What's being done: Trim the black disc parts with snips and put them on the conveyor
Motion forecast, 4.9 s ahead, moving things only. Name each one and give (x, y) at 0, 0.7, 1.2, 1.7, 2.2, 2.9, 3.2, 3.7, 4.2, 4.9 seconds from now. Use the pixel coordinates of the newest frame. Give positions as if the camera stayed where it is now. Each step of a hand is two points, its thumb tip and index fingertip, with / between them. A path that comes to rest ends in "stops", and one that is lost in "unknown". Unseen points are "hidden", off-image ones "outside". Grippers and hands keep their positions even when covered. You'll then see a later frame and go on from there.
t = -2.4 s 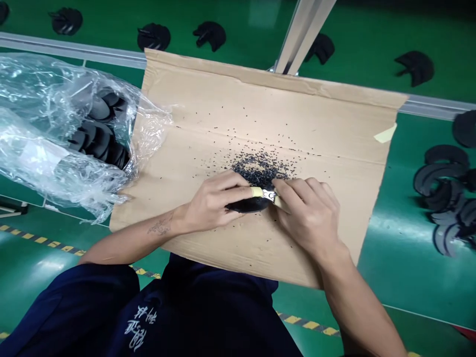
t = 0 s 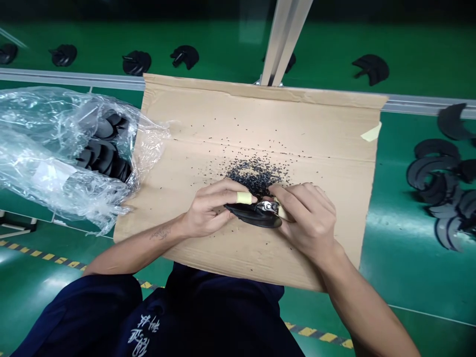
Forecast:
yellow-handled snips: (274, 207) (274, 214) (275, 202) (274, 203) (282, 193) (296, 208) (298, 209) (297, 206) (282, 200) (282, 192)
black layered disc assembly: (254, 214) (254, 222) (251, 217) (250, 219) (245, 194) (257, 210) (259, 211) (260, 212) (178, 54) (190, 44)
black crescent part: (185, 57) (185, 57) (185, 57) (185, 57) (185, 57) (185, 57) (185, 57) (185, 57) (185, 57) (162, 42)
left hand: (243, 204)/(258, 200) (243, 210)/(258, 208) (243, 205)/(254, 206) (244, 208)/(252, 209) (233, 192)/(244, 183) (237, 204)/(238, 214) (242, 210)/(238, 217) (242, 209)/(240, 214) (197, 87)/(190, 62) (186, 44)/(182, 41)
right hand: (269, 196)/(266, 190) (270, 197)/(269, 190) (270, 191)/(269, 190) (271, 190)/(270, 186) (287, 191)/(277, 182) (268, 209)/(268, 210) (270, 209)/(277, 215) (272, 205)/(280, 214) (272, 194)/(273, 189) (281, 184)/(279, 184)

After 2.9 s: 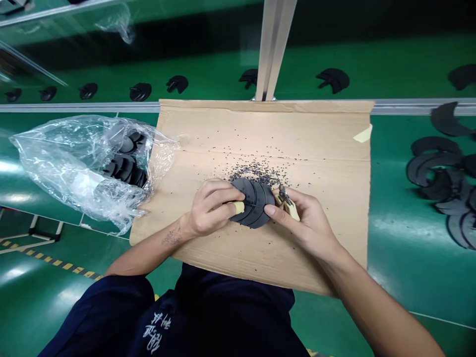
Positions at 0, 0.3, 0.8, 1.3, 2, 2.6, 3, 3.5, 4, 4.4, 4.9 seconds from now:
yellow-handled snips: (287, 201) (289, 201) (288, 199) (277, 197) (278, 191) (280, 192) (281, 189) (244, 203) (292, 185) (297, 182) (286, 186)
black layered disc assembly: (252, 202) (254, 203) (255, 204) (187, 88) (196, 76) (174, 82) stops
black crescent part: (177, 83) (177, 83) (177, 83) (177, 83) (170, 76) (167, 73) (154, 61) (198, 204) (256, 194) (272, 196) (258, 192)
black disc part: hidden hidden hidden hidden hidden hidden hidden hidden (131, 140) (159, 145) (247, 181)
left hand: (236, 200)/(238, 209) (241, 206)/(238, 213) (242, 205)/(240, 210) (202, 107)/(196, 90) (193, 75)/(190, 73) (177, 80)/(173, 73) (158, 65)/(158, 58) (212, 189)/(218, 185) (145, 145)/(139, 136) (134, 128)/(146, 139) (243, 181)/(249, 165)
right hand: (263, 202)/(264, 205) (264, 201)/(272, 209) (265, 198)/(276, 209) (268, 192)/(269, 188) (276, 184)/(275, 184) (286, 188)/(277, 181) (289, 187)/(277, 174) (234, 197)/(229, 191) (264, 179)/(287, 194) (269, 180)/(285, 190) (263, 184)/(269, 187)

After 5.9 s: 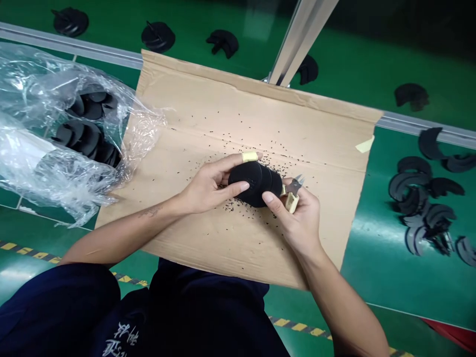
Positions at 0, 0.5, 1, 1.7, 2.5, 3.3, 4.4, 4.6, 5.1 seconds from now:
yellow-handled snips: (293, 193) (296, 206) (280, 213) (275, 208) (291, 202) (275, 196) (271, 200) (271, 203) (277, 190)
black crescent part: (268, 185) (266, 193) (257, 202) (255, 201) (252, 191) (250, 194) (251, 200) (251, 200) (245, 187)
black disc part: (245, 180) (246, 191) (240, 197) (240, 200) (236, 193) (239, 194) (240, 199) (240, 199) (232, 188)
left hand: (248, 186)/(263, 153) (255, 199)/(263, 177) (253, 214)/(260, 189) (252, 206)/(260, 192) (251, 200)/(260, 183) (252, 201)/(258, 189) (254, 207)/(260, 197) (253, 205)/(261, 195) (253, 193)/(255, 182)
right hand: (262, 189)/(270, 190) (261, 195)/(269, 190) (254, 200)/(257, 199) (255, 198)/(253, 196) (259, 196)/(263, 185) (268, 190)/(263, 185) (270, 191)/(265, 190) (264, 195)/(260, 194) (270, 189)/(272, 186)

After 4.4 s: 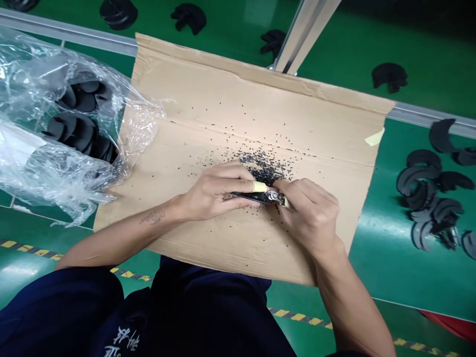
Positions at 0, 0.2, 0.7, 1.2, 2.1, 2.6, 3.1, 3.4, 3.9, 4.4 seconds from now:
yellow-handled snips: (277, 197) (277, 201) (283, 186) (278, 177) (293, 183) (280, 185) (278, 189) (279, 190) (279, 191) (280, 195)
black crescent part: (257, 197) (258, 198) (249, 184) (248, 163) (251, 181) (254, 190) (254, 193) (255, 197) stops
black disc part: (245, 196) (245, 197) (235, 186) (226, 164) (238, 183) (240, 183) (240, 186) (240, 188) (240, 190) (239, 193)
left hand: (261, 205)/(267, 194) (260, 203)/(268, 193) (260, 190)/(261, 179) (245, 166)/(240, 147) (250, 185)/(257, 176) (250, 181)/(257, 181) (249, 180)/(255, 181) (253, 186)/(256, 185) (251, 187)/(256, 184) (252, 189)/(255, 189)
right hand: (277, 187)/(270, 187) (269, 192)/(266, 191) (276, 185)/(278, 182) (260, 188)/(256, 170) (274, 195)/(285, 167) (275, 193)/(274, 169) (278, 189)/(275, 170) (278, 188)/(274, 173) (279, 190)/(276, 167) (279, 194)/(275, 172)

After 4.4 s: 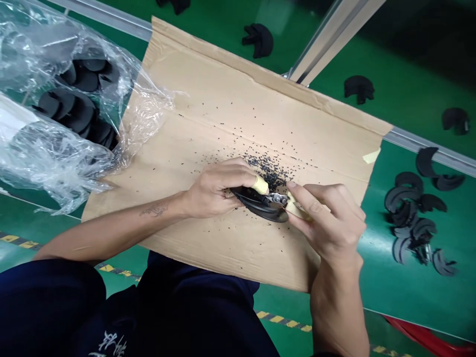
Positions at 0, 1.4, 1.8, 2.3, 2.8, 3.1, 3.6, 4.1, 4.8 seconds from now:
yellow-handled snips: (286, 201) (307, 191) (317, 213) (316, 202) (335, 201) (343, 193) (328, 187) (317, 185) (315, 186)
black crescent part: (265, 205) outside stops
black disc part: (250, 196) outside stops
black crescent part: (175, 3) outside (279, 188) (280, 190) (291, 193) (294, 189) (291, 186) (281, 185) (279, 186)
black disc part: hidden hidden hidden hidden (108, 116) (254, 195) (262, 192) (263, 182) (263, 178)
left hand: (262, 193)/(265, 193) outside (268, 181)/(253, 179) (90, 62)/(108, 72) (98, 110)/(96, 113) (257, 185)/(256, 176) (271, 176)/(267, 159) (261, 174)/(261, 162) (255, 175)/(251, 167)
right hand: (284, 200)/(284, 179) (310, 190)/(311, 181) (293, 202)/(301, 196) (293, 194)/(297, 188) (305, 192)/(312, 198) (309, 187)/(319, 197) (293, 186)/(303, 190) (284, 183)/(290, 184) (282, 185)/(287, 182)

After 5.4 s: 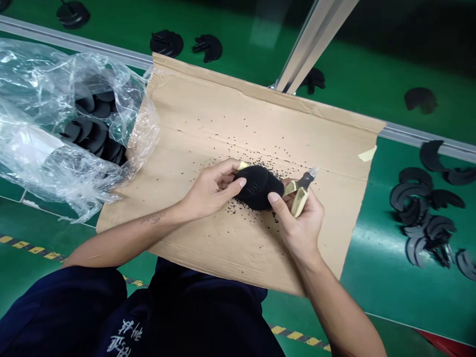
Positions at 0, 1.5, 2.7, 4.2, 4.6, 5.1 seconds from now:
yellow-handled snips: (300, 190) (284, 217) (271, 202) (265, 236) (276, 202) (272, 205)
black crescent part: (269, 189) (260, 206) (250, 201) (253, 203) (255, 203) (256, 209)
black disc part: (252, 184) (244, 202) (236, 199) (244, 198) (240, 197) (242, 203)
left hand: (246, 179)/(248, 177) (255, 210)/(261, 197) (254, 209)/(257, 194) (242, 193)/(254, 193) (249, 200)/(254, 191) (253, 209)/(255, 199)
right hand: (268, 189)/(277, 186) (257, 207)/(263, 208) (270, 194)/(269, 191) (265, 215)/(262, 214) (278, 194)/(271, 189) (271, 198)/(267, 193)

